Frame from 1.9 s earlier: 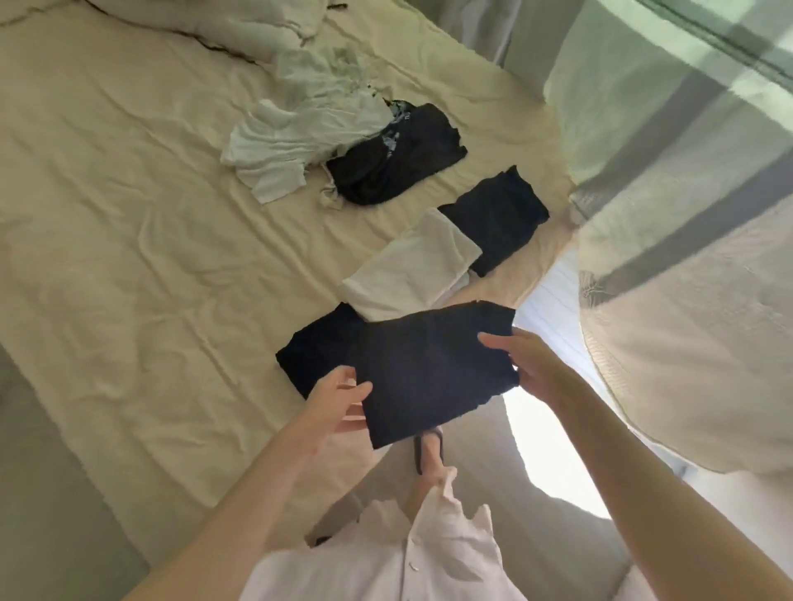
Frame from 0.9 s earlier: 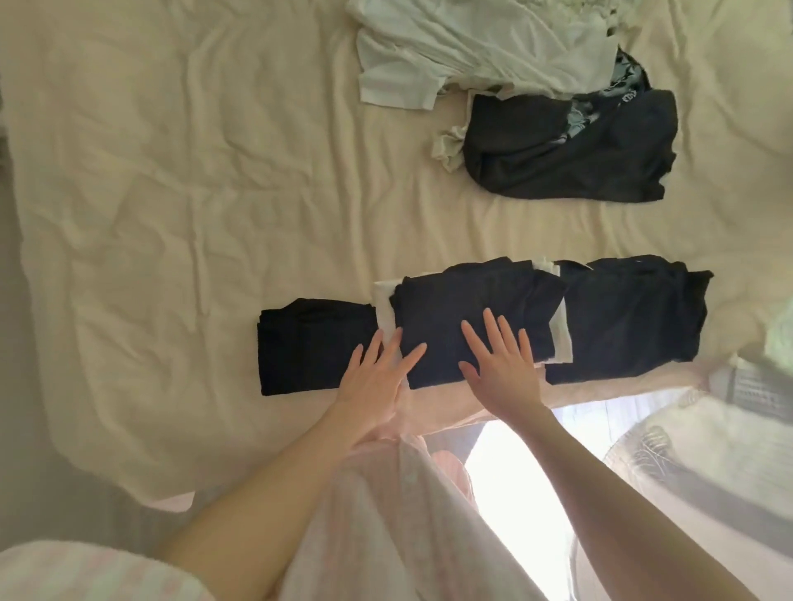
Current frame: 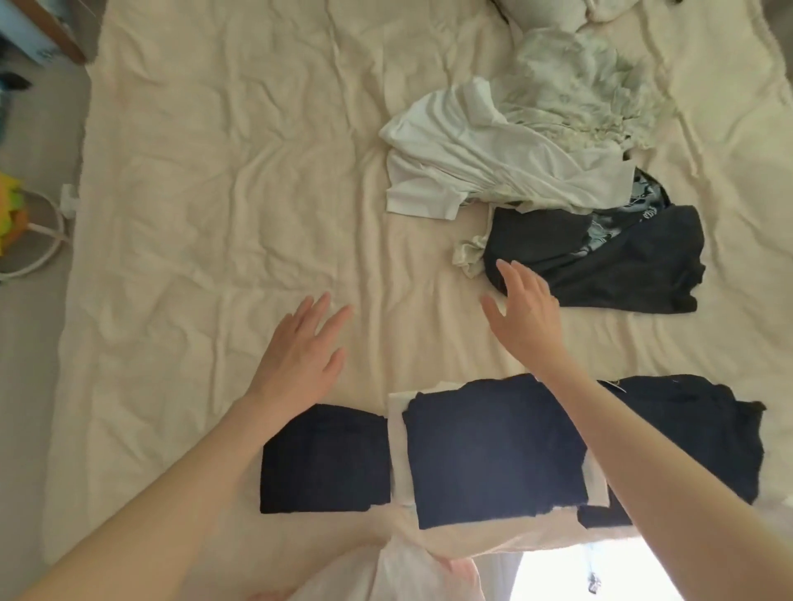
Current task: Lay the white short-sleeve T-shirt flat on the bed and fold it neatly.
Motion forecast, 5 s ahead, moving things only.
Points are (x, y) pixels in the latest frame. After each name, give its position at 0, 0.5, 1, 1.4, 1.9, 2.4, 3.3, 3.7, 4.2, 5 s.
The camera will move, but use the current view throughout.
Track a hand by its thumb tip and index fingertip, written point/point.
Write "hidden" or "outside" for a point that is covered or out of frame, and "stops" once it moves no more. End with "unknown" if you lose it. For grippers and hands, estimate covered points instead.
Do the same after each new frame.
white T-shirt with pink lettering: (489, 155) (487, 151) (476, 160) (327, 283) (101, 450) (230, 438) outside outside outside (57, 294)
left hand: (340, 341)/(346, 298) (371, 332)/(363, 284) (367, 242)/(368, 260) (275, 333)/(280, 314) (6, 447)/(27, 452) (222, 355)/(253, 335) outside unknown
right hand: (484, 294)/(502, 260) (440, 203)/(438, 187) (435, 223)/(422, 223) (322, 333)/(300, 330) (143, 425)/(138, 434) (230, 444)/(226, 469) (79, 247)/(19, 229) outside unknown

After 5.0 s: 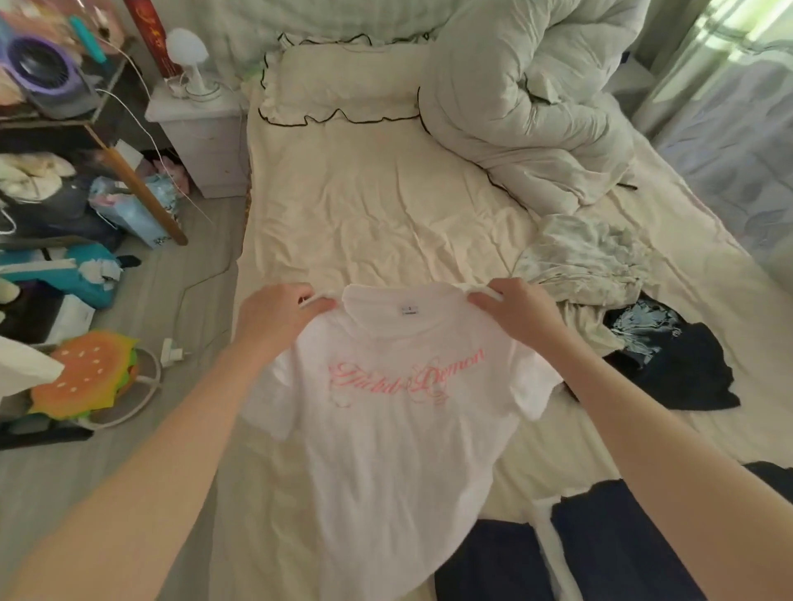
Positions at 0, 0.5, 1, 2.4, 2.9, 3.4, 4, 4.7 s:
white T-shirt with pink lettering: (399, 434) (395, 398) (393, 398) (394, 389) (386, 378) (387, 377) (385, 375) (393, 384)
left hand: (334, 291)/(295, 317) (304, 357)/(290, 345) (323, 345)/(323, 349) (297, 355)/(299, 354) (293, 326)/(292, 329) (293, 331)/(294, 337) (293, 314)/(291, 315) (325, 360)/(329, 342)
right hand: (471, 290)/(495, 310) (393, 350)/(395, 327) (369, 372)/(371, 349) (369, 372)/(372, 347) (331, 345)/(330, 328) (304, 382)/(306, 358) (321, 356)/(315, 350) (342, 364)/(339, 364)

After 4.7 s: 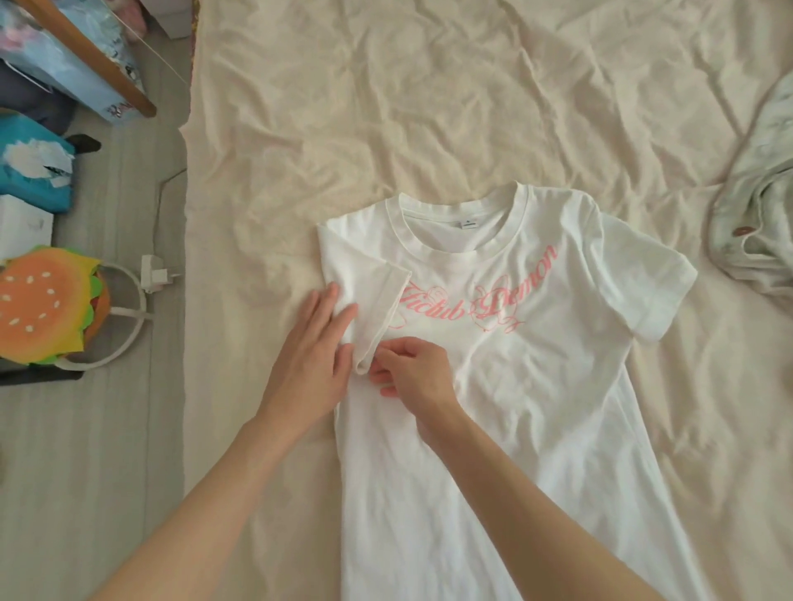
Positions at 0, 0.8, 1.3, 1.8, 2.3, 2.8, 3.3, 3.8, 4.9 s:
white T-shirt with pink lettering: (483, 397) (471, 405) (473, 395) (467, 394) (472, 410) (483, 419) (477, 419) (499, 410) (476, 408)
left hand: (342, 340)/(349, 301) (505, 362)/(492, 312) (514, 361)/(500, 312) (502, 360)/(496, 312) (497, 355)/(494, 310) (521, 366)/(524, 321) (551, 357)/(557, 323) (592, 219)/(567, 239) (487, 587)/(491, 542)
right hand: (376, 352)/(370, 353) (665, 281)/(671, 281) (691, 265)/(665, 268) (676, 318)/(673, 318) (658, 453)/(658, 466) (681, 494)/(684, 521) (663, 289)/(656, 303) (566, 360)/(564, 341) (643, 544)/(658, 484)

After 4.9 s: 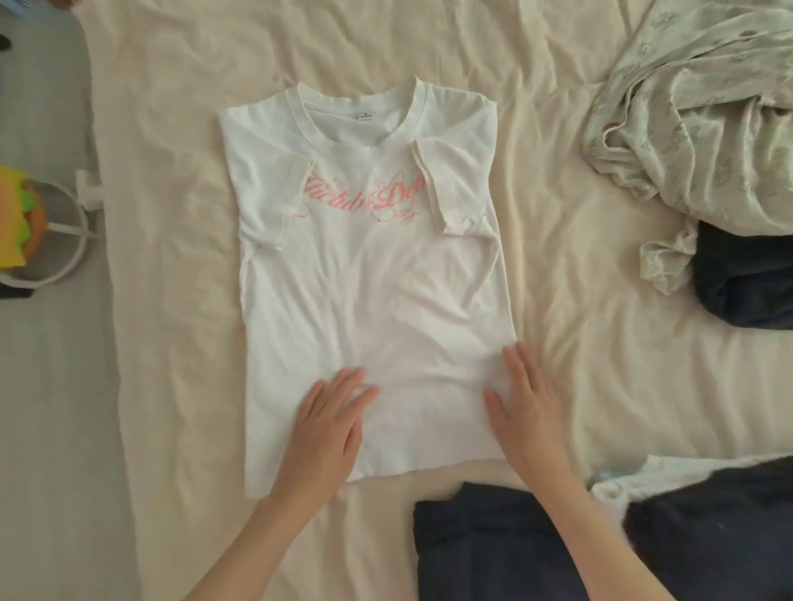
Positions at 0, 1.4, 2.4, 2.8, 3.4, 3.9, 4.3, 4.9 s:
white T-shirt with pink lettering: (372, 291) (362, 225) (370, 335) (442, 325) (447, 390) (443, 351) (440, 346) (500, 592)
left hand: (357, 414)/(371, 389) (170, 183)/(198, 209) (245, 360)/(234, 362) (447, 434)/(464, 394) (393, 466)/(401, 464) (386, 323)/(370, 280) (386, 344)/(379, 336) outside/(416, 575)
right hand: (489, 386)/(509, 344) (551, 163)/(542, 175) (500, 394)/(496, 393) (529, 396)/(502, 398) (514, 462)/(525, 467) (516, 331)/(519, 312) (495, 353)/(492, 358) outside

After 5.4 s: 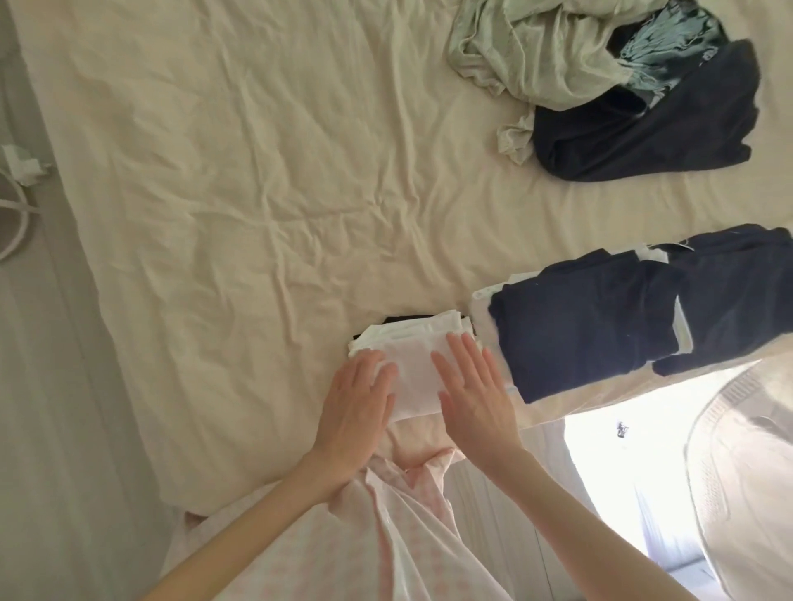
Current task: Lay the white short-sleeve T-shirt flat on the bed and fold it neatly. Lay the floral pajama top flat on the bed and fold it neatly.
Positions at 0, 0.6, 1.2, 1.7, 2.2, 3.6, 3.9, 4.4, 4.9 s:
floral pajama top: (539, 43) (539, 43) (553, 23) (532, 0) (378, 130) outside outside hidden outside
left hand: (389, 399)/(395, 369) (390, 312)/(403, 265) (380, 257)/(372, 193) (378, 219)/(370, 187) (290, 256)/(281, 264) outside outside outside outside
right hand: (457, 401)/(444, 360) (464, 280)/(467, 252) (527, 82)/(537, 60) (447, 125)/(446, 141) (302, 267)/(299, 282) outside outside/(2, 225) unknown

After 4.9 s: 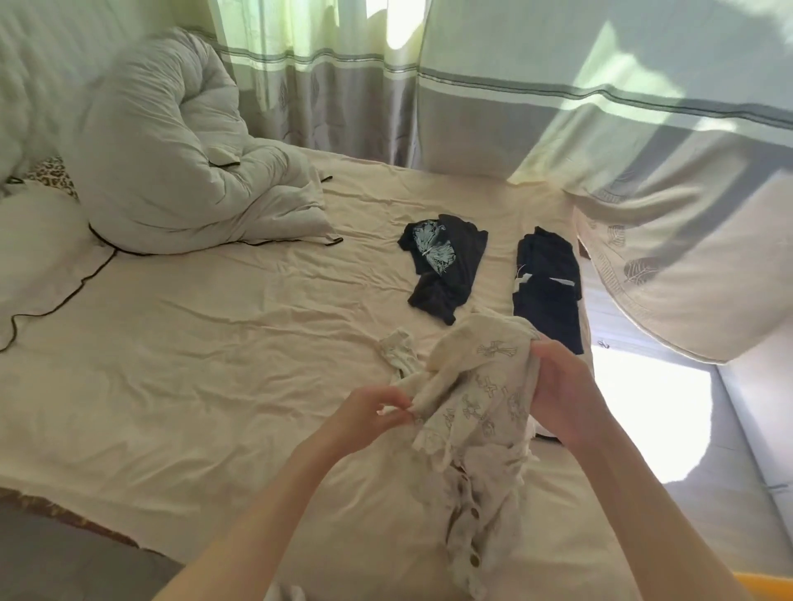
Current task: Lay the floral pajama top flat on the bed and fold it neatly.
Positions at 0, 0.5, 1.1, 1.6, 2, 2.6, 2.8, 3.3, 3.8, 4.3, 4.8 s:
floral pajama top: (477, 427) (456, 465) (451, 456) (441, 467) (427, 484) (406, 403) (380, 351) (311, 229) (295, 274) (269, 312) (217, 303)
left hand: (415, 416)/(419, 405) (446, 338)/(450, 342) (426, 393)/(409, 404) (377, 387)/(376, 393) (349, 436)/(354, 400) (311, 289)/(305, 286) (302, 196)/(297, 185) (88, 23)/outside (134, 152)/(157, 132) (64, 246)/(50, 231) outside
right hand: (522, 343)/(491, 325) (422, 391)/(444, 343) (468, 341)/(451, 354) (438, 371)/(430, 342) (407, 412)/(406, 408) (458, 235)/(454, 256) (466, 168)/(467, 189) (461, 45)/(437, 36) (411, 67)/(393, 68) (294, 107)/(296, 111) (225, 106)/(236, 108)

